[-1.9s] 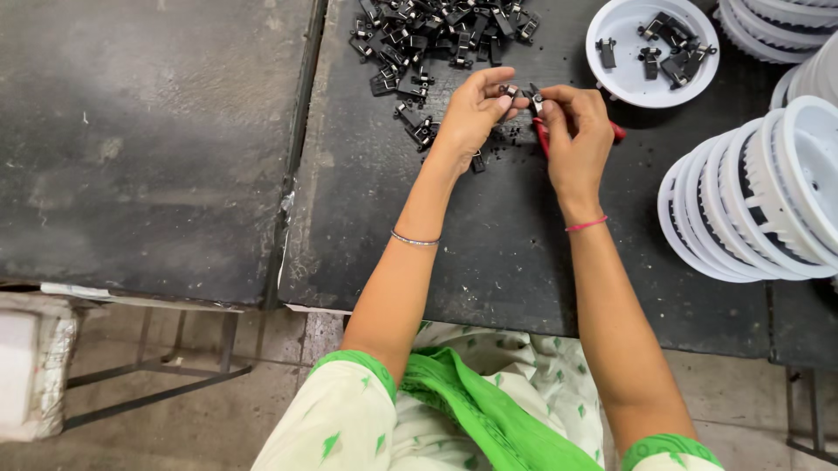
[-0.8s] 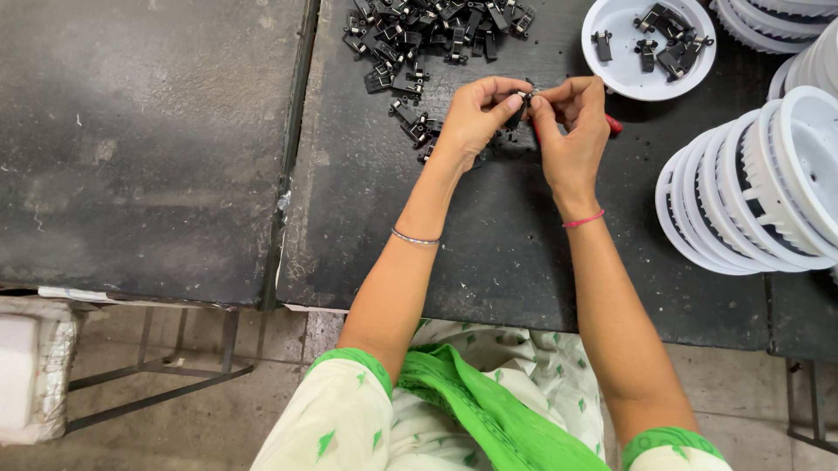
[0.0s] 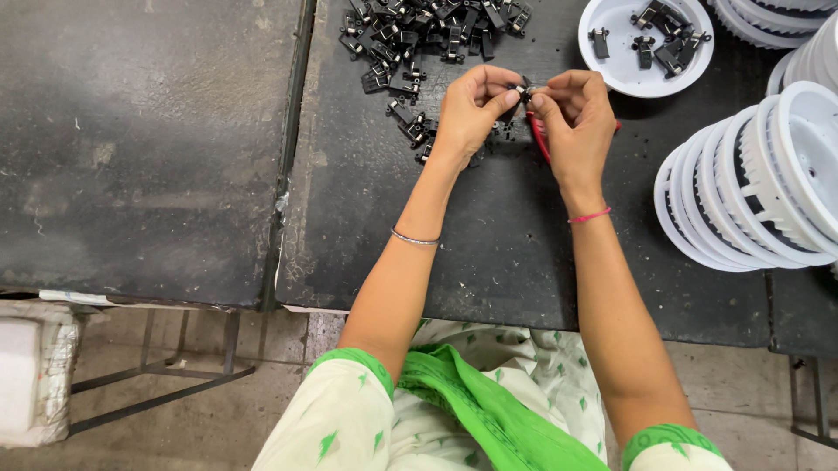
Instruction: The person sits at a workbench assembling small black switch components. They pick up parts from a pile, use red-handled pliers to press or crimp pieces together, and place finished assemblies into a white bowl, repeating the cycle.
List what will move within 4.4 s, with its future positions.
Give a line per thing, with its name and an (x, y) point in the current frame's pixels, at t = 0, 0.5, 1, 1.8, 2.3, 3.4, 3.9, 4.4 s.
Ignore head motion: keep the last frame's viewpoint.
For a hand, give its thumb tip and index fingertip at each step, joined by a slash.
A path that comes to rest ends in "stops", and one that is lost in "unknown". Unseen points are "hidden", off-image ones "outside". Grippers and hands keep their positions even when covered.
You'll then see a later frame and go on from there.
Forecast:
small black switch: hidden hidden (410, 71) (500, 90) (518, 97) (512, 91) (478, 82) (469, 79)
left hand: (514, 95)/(517, 80) (519, 95)/(518, 81) (407, 77)/(405, 57) (505, 93)/(510, 75) (517, 102)/(523, 90) (525, 94)/(531, 85) (499, 74)/(499, 69) (490, 71)/(492, 65)
right hand: (536, 94)/(556, 84) (533, 98)/(545, 91) (618, 74)/(631, 66) (528, 100)/(532, 91) (532, 99)/(530, 105) (543, 94)/(532, 98) (532, 122)/(565, 86) (525, 101)/(549, 74)

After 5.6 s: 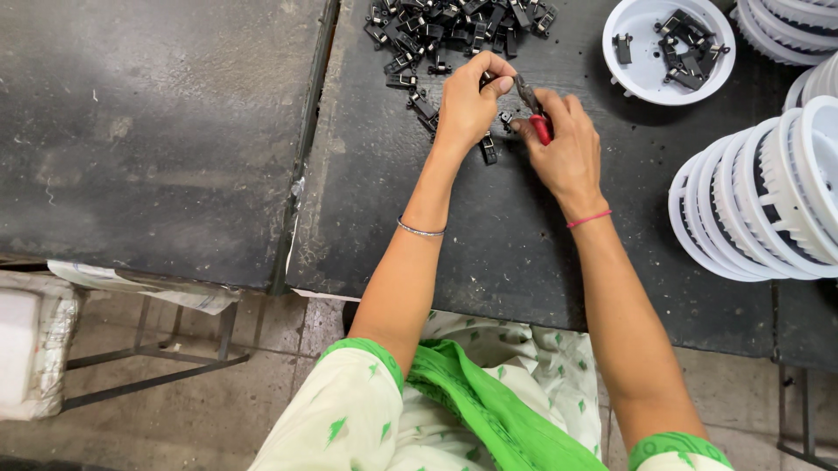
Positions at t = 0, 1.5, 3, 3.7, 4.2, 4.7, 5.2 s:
red-handled pliers: (537, 118) (562, 118) stops
small black switch: (491, 80) (528, 98) (538, 102) (538, 94) (543, 94) hidden hidden
left hand: (508, 78)/(506, 73) (530, 89)/(539, 77) (536, 94)/(539, 83) (535, 92)/(536, 78) (533, 95)/(535, 84) (405, 43)/(402, 32) (448, 78)/(456, 56)
right hand: (514, 124)/(536, 93) (584, 92)/(584, 88) (554, 96)/(573, 86) (556, 98)/(580, 86) (547, 103)/(572, 92) (641, 78)/(641, 78) (584, 87)/(590, 87)

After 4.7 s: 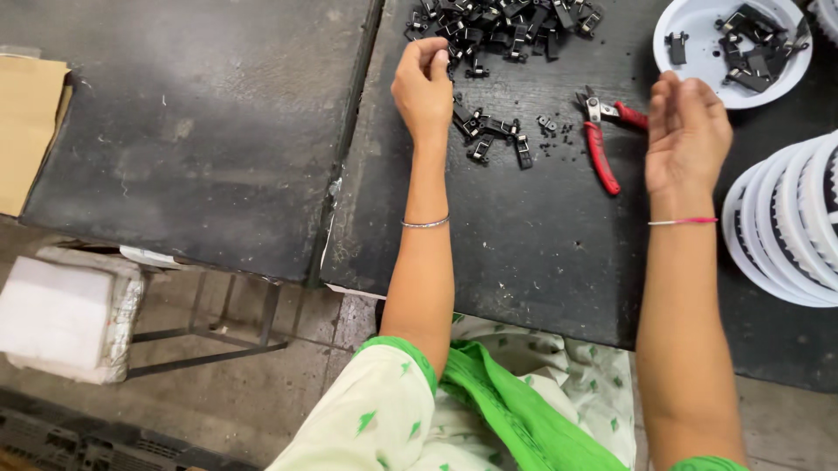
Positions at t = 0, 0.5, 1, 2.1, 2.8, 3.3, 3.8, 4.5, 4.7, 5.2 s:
red-handled pliers: (605, 127) (605, 127) (605, 127) (605, 127) (605, 127) (605, 127) (598, 119) (641, 82) (628, 98) (573, 112)
small black switch: hidden (483, 78) (516, 91) (568, 93) (511, 68) (556, 96) (526, 73) (532, 57) (533, 67) (530, 75)
left hand: (441, 51)/(439, 41) (484, 85)/(492, 63) (514, 78)/(525, 57) (569, 99)/(580, 90) (525, 68)/(535, 59) (575, 99)/(581, 96) (550, 65)/(554, 64) (559, 45)/(556, 37) (563, 52)/(557, 42) (548, 69)/(553, 64)
right hand: (693, 83)/(693, 83) (627, 93)/(634, 92) (613, 98)/(621, 96) (585, 102)/(576, 111) (602, 97)/(599, 109) (586, 99)/(576, 110) (584, 133)/(621, 98) (633, 92)/(643, 84) (610, 100)/(636, 81) (548, 115)/(580, 77)

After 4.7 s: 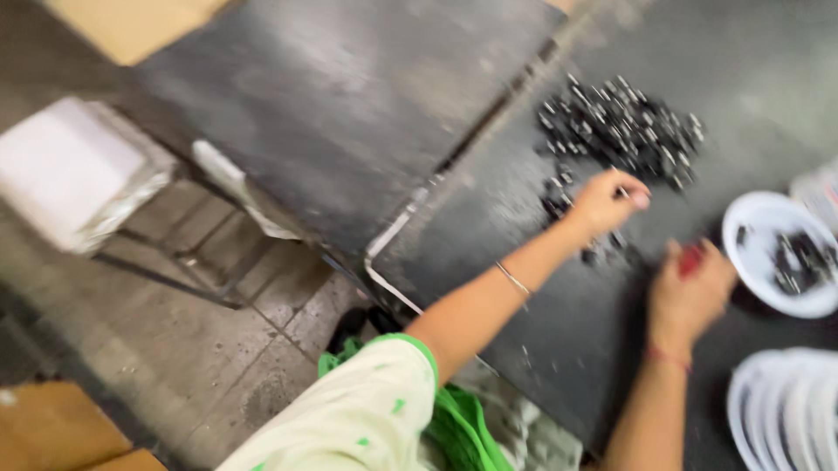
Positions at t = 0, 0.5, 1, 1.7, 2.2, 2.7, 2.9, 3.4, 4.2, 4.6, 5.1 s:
red-handled pliers: (690, 258) (650, 246) (650, 247) (645, 247) (640, 247) (670, 260) stops
small black switch: (622, 194) (617, 198) (615, 201) (610, 202) (608, 201) (617, 206) (628, 219) (630, 217) (643, 233) stops
left hand: (653, 196)/(651, 186) (634, 202)/(640, 200) (635, 206)/(639, 206) (631, 206)/(635, 207) (629, 207)/(632, 207) (634, 209)/(640, 210) (643, 223)/(648, 224) (633, 221)/(651, 210) (647, 224)/(655, 218) (646, 231)/(653, 221) (642, 233)/(647, 223)
right hand: (673, 251)/(699, 248) (626, 236)/(665, 221) (623, 238)/(661, 222) (621, 239)/(654, 224) (625, 243)/(648, 232) (644, 248)/(690, 237) (663, 240)/(677, 230) (694, 250)/(701, 249) (665, 238)/(691, 236) (663, 241)/(692, 249) (654, 241)/(688, 250)

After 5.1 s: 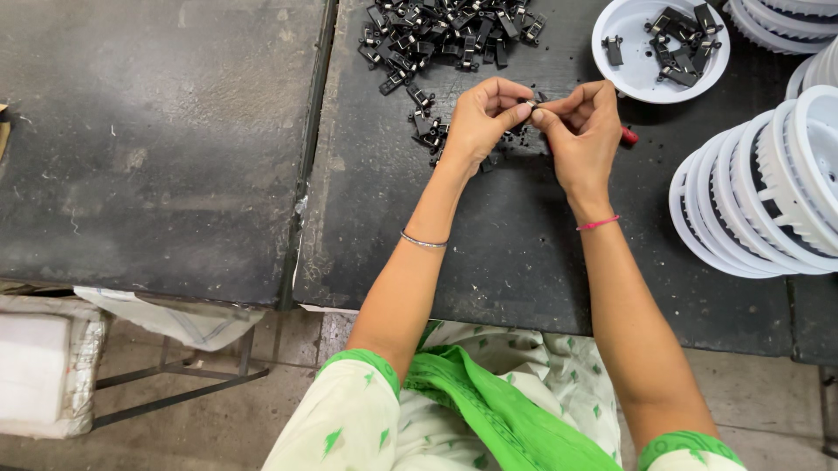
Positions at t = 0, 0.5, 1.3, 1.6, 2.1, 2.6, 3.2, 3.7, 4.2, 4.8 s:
small black switch: hidden hidden hidden hidden hidden (450, 92) (507, 82) (519, 86) (490, 51) (521, 98)
left hand: (527, 107)/(528, 95) (528, 103)/(528, 91) (526, 106)/(526, 93) (534, 106)/(531, 90) (432, 92)/(416, 74) (450, 99)/(451, 75) (509, 85)/(508, 66) (534, 89)/(532, 67) (495, 59)/(485, 41) (534, 101)/(544, 89)
right hand: (538, 110)/(570, 101) (543, 106)/(568, 98) (541, 110)/(562, 100) (543, 109)/(543, 109) (614, 82)/(597, 79) (548, 106)/(542, 106) (530, 108)/(533, 98) (542, 101)/(544, 105) (589, 84)/(590, 86) (555, 101)/(548, 98)

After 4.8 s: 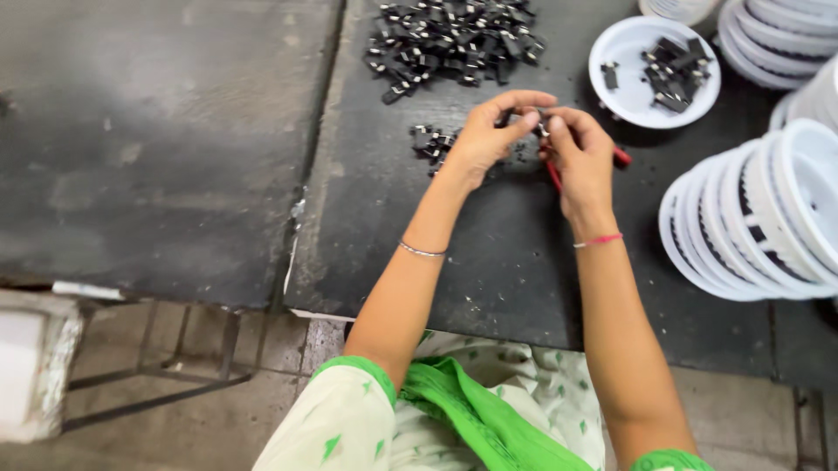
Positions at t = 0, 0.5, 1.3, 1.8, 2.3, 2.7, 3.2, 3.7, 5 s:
red-handled pliers: (554, 144) (557, 139) (539, 132) (529, 137) (525, 139) (525, 140) (554, 140) stops
small black switch: (521, 115) (498, 113) (488, 103) (486, 104) (483, 107) (481, 108) (493, 115) (497, 122) (472, 94)
left hand: (534, 119)/(544, 108) (523, 112)/(528, 102) (502, 100)/(505, 92) (499, 103)/(500, 95) (496, 108)/(495, 100) (495, 108)/(497, 99) (509, 117)/(512, 111) (517, 126)/(517, 120) (472, 97)/(478, 77)
right hand: (554, 120)/(547, 116) (543, 152)/(578, 119) (518, 138)/(538, 112) (508, 142)/(529, 112) (505, 145)/(526, 119) (511, 144)/(529, 126) (534, 132)/(548, 108) (547, 124)/(552, 118) (517, 136)/(509, 126)

